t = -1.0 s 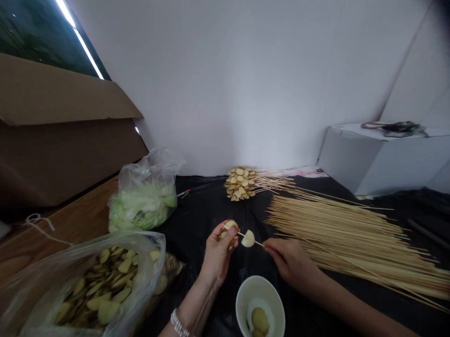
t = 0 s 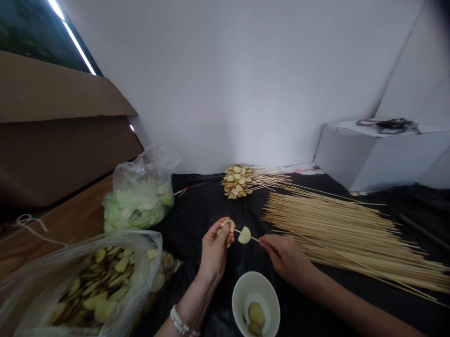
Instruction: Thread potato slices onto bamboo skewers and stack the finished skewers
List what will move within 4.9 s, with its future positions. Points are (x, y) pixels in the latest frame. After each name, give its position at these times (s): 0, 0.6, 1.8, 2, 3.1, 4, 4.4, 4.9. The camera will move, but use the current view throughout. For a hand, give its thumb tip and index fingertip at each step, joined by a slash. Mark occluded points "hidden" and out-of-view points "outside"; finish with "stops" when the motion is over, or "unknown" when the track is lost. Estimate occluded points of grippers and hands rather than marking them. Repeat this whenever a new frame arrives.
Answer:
bamboo skewer with potato slices: (251, 238) (251, 230) (254, 235) (255, 232) (257, 230) (255, 233) (255, 234) (256, 237)
half-moon potato slice: (229, 225) (236, 218) (239, 226) (239, 224) (241, 222) (238, 225) (237, 227) (238, 229)
left hand: (233, 225)/(231, 220) (222, 219)/(228, 218) (216, 220)/(227, 218) (219, 222)/(226, 222) (220, 220)/(219, 217) (216, 220)/(217, 219) (218, 221)/(217, 220) (220, 221)/(219, 222)
right hand: (262, 243)/(259, 253) (263, 238)/(259, 246) (268, 242)/(262, 243) (269, 241)/(261, 241) (271, 239)/(265, 239) (272, 239)/(262, 237) (271, 240)/(261, 238) (273, 243)/(263, 241)

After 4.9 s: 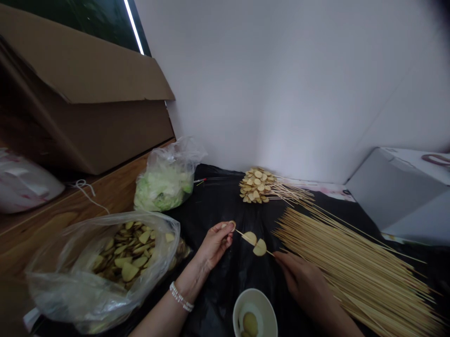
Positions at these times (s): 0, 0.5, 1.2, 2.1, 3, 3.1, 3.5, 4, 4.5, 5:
bamboo skewer with potato slices: (266, 251) (264, 250) (264, 252) (265, 255) (266, 257) (266, 257) (267, 257) (267, 256) (264, 252) (327, 205)
half-moon potato slice: (250, 238) (249, 237) (249, 240) (250, 240) (251, 242) (252, 242) (252, 242) (253, 242) (251, 236) (317, 190)
small potato slice: (231, 226) (233, 226) (235, 227) (239, 230) (241, 232) (241, 232) (242, 233) (243, 234) (241, 228) (315, 184)
left hand: (234, 226)/(233, 225) (235, 225)/(233, 225) (235, 227)/(234, 226) (238, 229)/(238, 230) (242, 232)/(240, 233) (243, 233)/(241, 233) (243, 234)/(241, 234) (245, 235)/(242, 235) (246, 236)/(244, 238) (241, 232)/(242, 230)
right hand: (282, 263)/(271, 257) (279, 263)/(269, 257) (277, 262)/(268, 262) (275, 263)/(271, 272) (275, 264)/(273, 276) (275, 264)/(274, 276) (275, 264)/(274, 276) (276, 262)/(274, 272) (274, 262)/(268, 265) (337, 227)/(332, 227)

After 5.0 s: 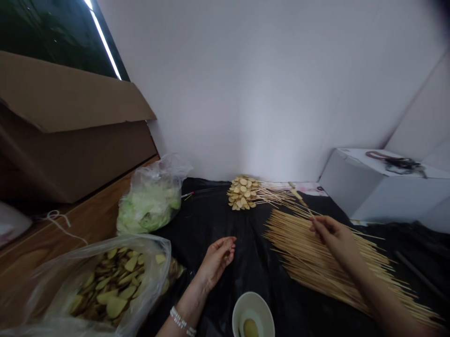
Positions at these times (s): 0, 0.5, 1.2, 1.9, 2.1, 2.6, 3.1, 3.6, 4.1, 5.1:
bamboo skewer with potato slices: (304, 203) (259, 189) (257, 190) hidden hidden hidden hidden hidden hidden hidden
bamboo skewer: hidden hidden hidden hidden hidden hidden (253, 240) (242, 255) (243, 241) (255, 242)
round potato slice: hidden hidden hidden (232, 241) (233, 241) (231, 242) (235, 248) (234, 249) (237, 251) (228, 249)
left hand: (233, 240)/(234, 239) (232, 240)/(234, 239) (232, 241)/(233, 238) (228, 258)/(234, 229) (231, 257)/(236, 229) (228, 238)/(237, 232) (223, 233)/(244, 236) (223, 233)/(244, 238) (236, 247)/(236, 242) (224, 238)/(223, 241)
right hand: (314, 221)/(311, 221) (270, 192)/(268, 192) (270, 193)/(267, 192) (304, 232)/(300, 235) (322, 249)/(316, 252) (308, 262)/(310, 269) (257, 244)/(251, 246) (244, 254)/(236, 250) (240, 243)/(243, 249) (258, 245)/(256, 248)

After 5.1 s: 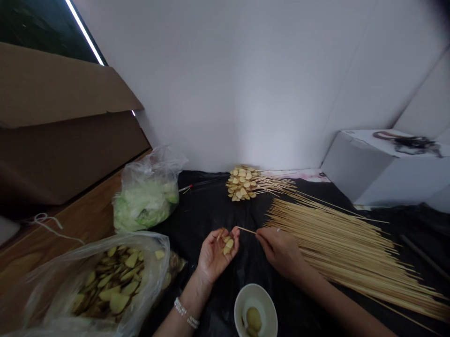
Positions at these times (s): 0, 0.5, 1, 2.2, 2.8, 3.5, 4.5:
bamboo skewer: (256, 233) (246, 246) (243, 247) (244, 231) (253, 232) (250, 238) (251, 242)
round potato slice: (228, 242) (225, 238) (227, 238) (235, 228) (227, 229) (229, 230) (231, 231)
left hand: (223, 231)/(222, 234) (225, 232)/(230, 230) (228, 233)/(236, 225) (233, 237)/(233, 229) (226, 231)/(227, 226) (227, 233)/(227, 227) (231, 233)/(231, 230)
right hand: (259, 236)/(257, 239) (251, 249)/(241, 242) (235, 245)/(234, 247) (240, 227)/(239, 232) (258, 235)/(255, 237) (262, 246)/(249, 237) (261, 247)/(250, 245)

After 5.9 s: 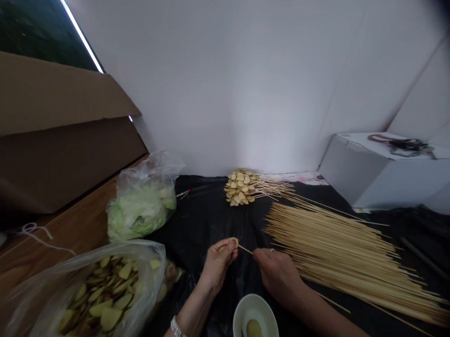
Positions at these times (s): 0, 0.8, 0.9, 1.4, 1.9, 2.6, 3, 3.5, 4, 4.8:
round potato slice: (234, 242) (229, 238) (229, 238) (230, 241) (230, 238) (230, 239) (229, 237) (226, 236) (228, 237) (229, 238)
left hand: (237, 243)/(236, 241) (230, 239)/(228, 237) (231, 239)/(229, 237) (232, 240)/(231, 239) (228, 239)/(228, 237) stops
right hand: (261, 259)/(257, 265) (265, 256)/(260, 263) (267, 256)/(260, 263) (265, 257)/(260, 265) (260, 253)/(258, 260) (265, 256)/(260, 263) (264, 253)/(259, 260) (264, 250)/(262, 257) (262, 252)/(261, 260) (267, 256)/(258, 258)

